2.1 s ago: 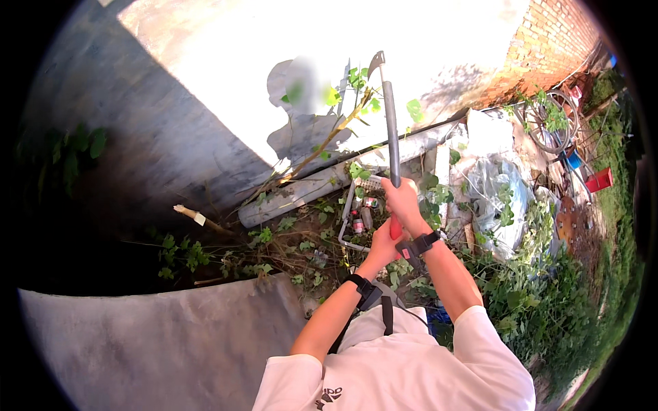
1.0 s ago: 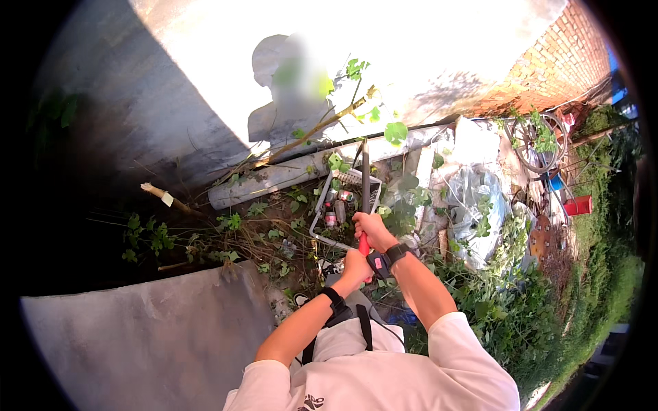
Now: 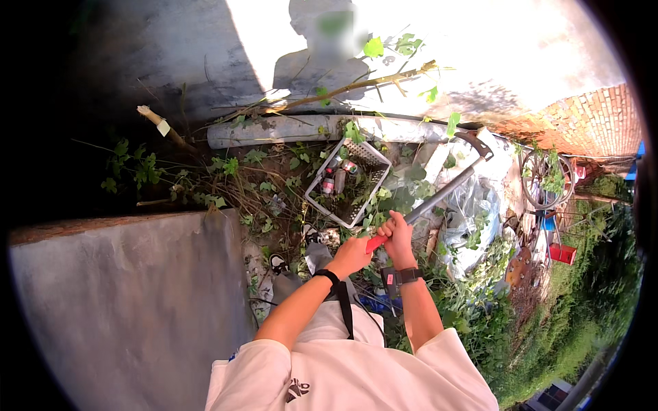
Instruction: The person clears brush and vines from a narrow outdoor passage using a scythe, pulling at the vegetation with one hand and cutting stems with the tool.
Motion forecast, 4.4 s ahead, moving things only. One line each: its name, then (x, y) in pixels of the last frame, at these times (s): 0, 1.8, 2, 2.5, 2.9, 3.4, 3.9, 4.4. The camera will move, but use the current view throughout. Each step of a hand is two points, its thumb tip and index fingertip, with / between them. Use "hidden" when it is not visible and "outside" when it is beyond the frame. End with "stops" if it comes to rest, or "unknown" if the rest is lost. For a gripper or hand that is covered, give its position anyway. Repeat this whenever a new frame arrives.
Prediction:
long sickle with black shaft and red grip: (434, 200) (453, 145) (370, 162) (441, 153) (420, 160) (336, 146) (452, 203) (336, 141)
left hand: (371, 251)/(369, 245) (368, 202)/(363, 196) (317, 227)/(314, 224) (341, 199)/(337, 195) (336, 211)/(334, 209) (290, 214)/(285, 214) (348, 200)/(346, 195) (283, 212)/(279, 209)
right hand: (392, 211)/(396, 221) (394, 155)/(401, 171) (327, 182)/(335, 188) (378, 157)/(377, 171) (366, 166)/(370, 178) (300, 163)/(303, 167) (406, 177)/(399, 192) (299, 158)/(302, 165)

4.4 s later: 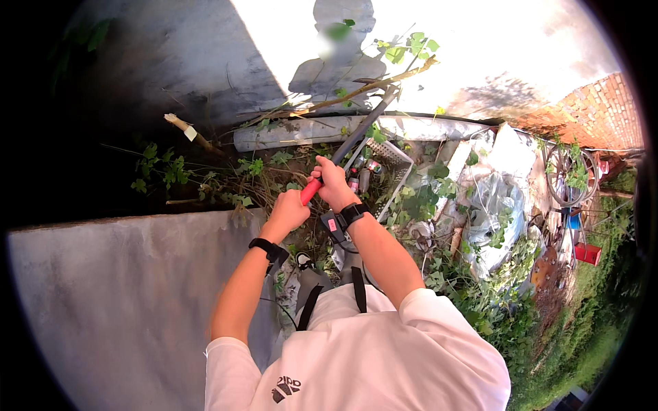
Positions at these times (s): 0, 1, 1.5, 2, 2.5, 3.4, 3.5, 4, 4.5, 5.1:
long sickle with black shaft and red grip: (352, 141) (454, 196) (350, 153) (402, 138) (429, 170) (299, 159) (302, 151) (429, 190) (361, 167) (440, 172)
left hand: (303, 209)/(300, 206) (348, 190)/(347, 185) (303, 226)/(299, 224) (323, 194)/(319, 191) (347, 214)/(345, 211) (320, 255)/(318, 258) (342, 251)/(338, 249) (319, 262)/(312, 257) (299, 265)/(296, 264) (287, 281)/(285, 281)
right hand: (317, 158)/(321, 164) (418, 172)/(403, 180) (318, 170)/(318, 184) (356, 148)/(350, 161) (378, 173)/(381, 186) (290, 205)/(298, 215) (305, 199)/(317, 201) (452, 227)/(457, 228) (389, 226)/(406, 228) (443, 183)/(448, 197)

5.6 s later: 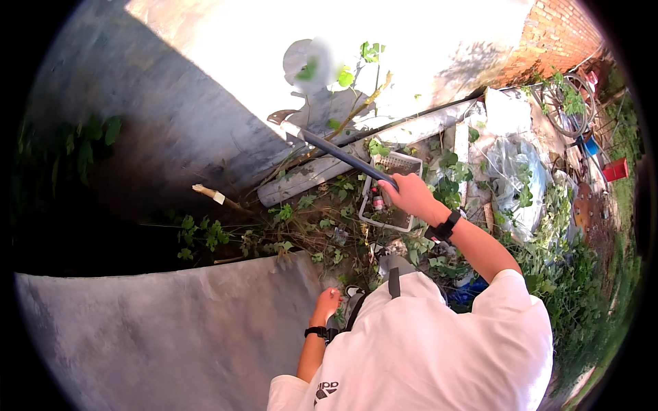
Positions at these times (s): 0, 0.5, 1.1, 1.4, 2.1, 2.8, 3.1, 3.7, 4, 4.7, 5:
long sickle with black shaft and red grip: (347, 158) (404, 170) (443, 71) (427, 89) (388, 132) (413, 161) (427, 171) (410, 135) (397, 105) (454, 99) (476, 98)
left hand: (339, 292)/(340, 294) (338, 307)/(338, 311) (341, 303)/(340, 303) (349, 299)/(350, 304) (327, 312)/(330, 313) (349, 316)/(352, 316) (341, 304)/(344, 304) (340, 330)/(343, 330) (346, 335)/(350, 335) (341, 299)/(344, 301) (334, 311)/(336, 311)
right hand: (383, 185)/(400, 193) (429, 196)/(443, 204) (479, 74)/(499, 69) (613, 109)/(614, 116) (386, 132)/(384, 155) (415, 149)/(412, 149) (417, 172)/(422, 172) (396, 110)/(405, 122) (389, 75)/(396, 85) unknown

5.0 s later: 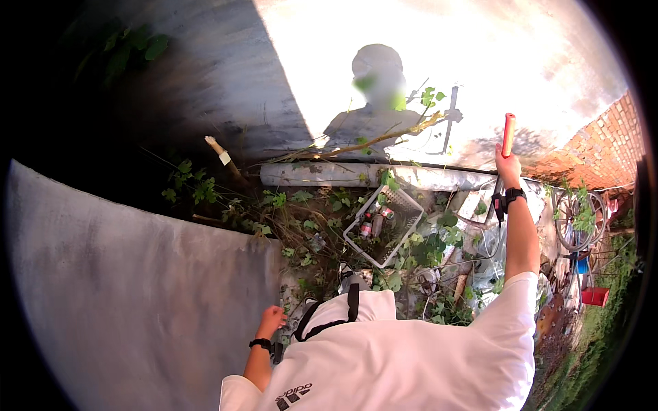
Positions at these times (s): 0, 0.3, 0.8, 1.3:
long sickle with black shaft and red grip: (501, 180) (453, 194) (431, 134) (441, 124)
left hand: (283, 310)/(285, 311) (286, 337)/(289, 339) (296, 328)/(297, 331) (295, 332)/(298, 336)
right hand: (499, 149)/(505, 157) (457, 181)/(464, 185) (443, 127)/(447, 131) (455, 114)/(456, 118)

